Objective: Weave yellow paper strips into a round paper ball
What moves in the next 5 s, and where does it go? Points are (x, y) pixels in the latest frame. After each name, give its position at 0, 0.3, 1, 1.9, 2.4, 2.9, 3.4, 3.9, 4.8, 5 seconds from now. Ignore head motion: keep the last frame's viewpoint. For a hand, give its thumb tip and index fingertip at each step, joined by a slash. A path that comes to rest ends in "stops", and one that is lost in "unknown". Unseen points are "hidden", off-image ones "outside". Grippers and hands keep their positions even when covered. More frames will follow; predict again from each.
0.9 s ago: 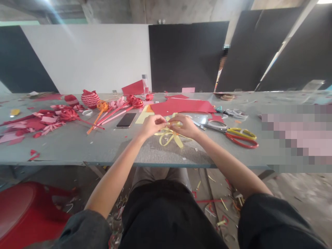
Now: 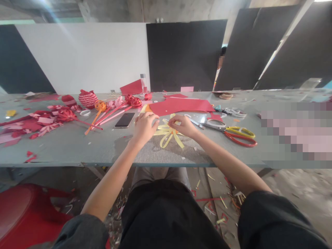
left hand: (158, 122)/(159, 121) (164, 124)/(164, 125) (164, 125)/(165, 126) (163, 127)/(164, 130) (164, 125)/(164, 128) (164, 126)/(164, 128) (163, 124)/(163, 124) (164, 124)/(164, 126) (163, 128)/(164, 129) (163, 128)/(164, 129)

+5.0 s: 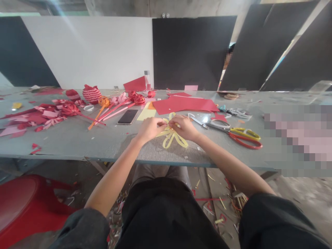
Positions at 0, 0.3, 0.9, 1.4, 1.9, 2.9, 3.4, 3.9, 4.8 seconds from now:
left hand: (166, 126)/(167, 127) (164, 125)/(164, 126) (152, 120)/(159, 116) (159, 125)/(167, 125) (160, 123)/(166, 121) (161, 122)/(165, 114) (166, 127)/(165, 121) (168, 128)/(164, 122) (168, 128)/(162, 121)
right hand: (172, 124)/(169, 128) (171, 124)/(170, 128) (169, 123)/(170, 127) (170, 126)/(170, 129) (169, 127)/(169, 130) (171, 129)/(169, 121) stops

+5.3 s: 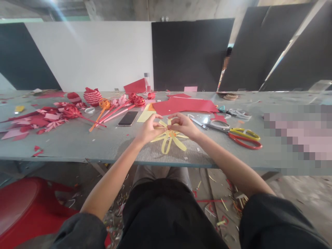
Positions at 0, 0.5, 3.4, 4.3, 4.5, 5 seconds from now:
yellow paper strip ball: (169, 136) (171, 113) (160, 119) stops
thin roll of white tape: (219, 125) (219, 125) (181, 132) (175, 139) (174, 142) (180, 144)
left hand: (167, 129)/(162, 120) (166, 101)/(163, 94) (173, 143)/(174, 132) (155, 134)/(151, 137) (149, 137)/(143, 139) (167, 149)/(169, 147)
right hand: (168, 127)/(169, 119) (195, 103)/(196, 99) (184, 147)/(180, 142) (172, 152)/(167, 146) (174, 151)/(171, 148) (174, 150)/(172, 149)

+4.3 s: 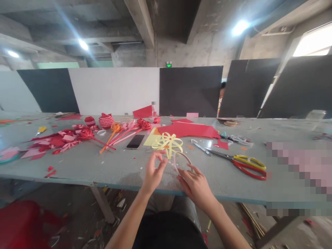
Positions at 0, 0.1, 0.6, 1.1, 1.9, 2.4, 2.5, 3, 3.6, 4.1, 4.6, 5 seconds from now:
thin roll of white tape: (183, 164) (181, 167) (187, 170) (271, 159) (236, 163) stops
small orange paper disc: (191, 147) (191, 147) (191, 147) (191, 147) (191, 147) (191, 147) (191, 147) (191, 147) (187, 138) (179, 142) (180, 144) (181, 145)
short piece of white tape: hidden hidden (172, 173) (151, 157) (176, 159) (189, 134) (188, 135) (184, 136) (179, 139) stops
left hand: (165, 159)/(160, 162) (159, 162)/(153, 163) (176, 175)/(176, 173) (154, 163)/(154, 161) (168, 169)/(175, 158) (182, 140)/(185, 131) (181, 135)/(182, 124) (177, 141)/(179, 133) (179, 137)/(182, 145) (175, 140)/(177, 138) (177, 142)/(180, 142) (178, 143)/(181, 143)
right hand: (180, 177)/(175, 172) (182, 177)/(178, 174) (182, 176)/(180, 175) (253, 172)/(248, 163) (178, 160)/(177, 159) (190, 135)/(190, 137) (193, 137)/(193, 138) (190, 146)/(191, 144) (187, 138)/(186, 137) (180, 141)/(181, 143) stops

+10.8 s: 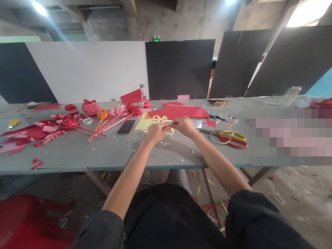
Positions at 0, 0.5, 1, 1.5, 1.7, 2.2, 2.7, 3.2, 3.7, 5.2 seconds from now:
small orange paper disc: (170, 125) (168, 125) (167, 125) (166, 125) (166, 125) (166, 123) stops
left hand: (168, 127)/(169, 127) (166, 125)/(166, 127) (165, 123)/(168, 125) (165, 122)/(167, 126) (166, 122)/(168, 125) (164, 117)/(167, 122) (166, 122)/(166, 126) (162, 117)/(162, 119) (164, 120)/(165, 120) (165, 120)/(165, 122)
right hand: (171, 125)/(171, 126) (171, 123)/(169, 123) (172, 122)/(171, 123) (171, 123)/(169, 125) (171, 123)/(169, 126) (174, 121)/(171, 124) (172, 124)/(167, 125) (169, 121)/(169, 114) (170, 119)/(172, 121) (169, 121)/(168, 123)

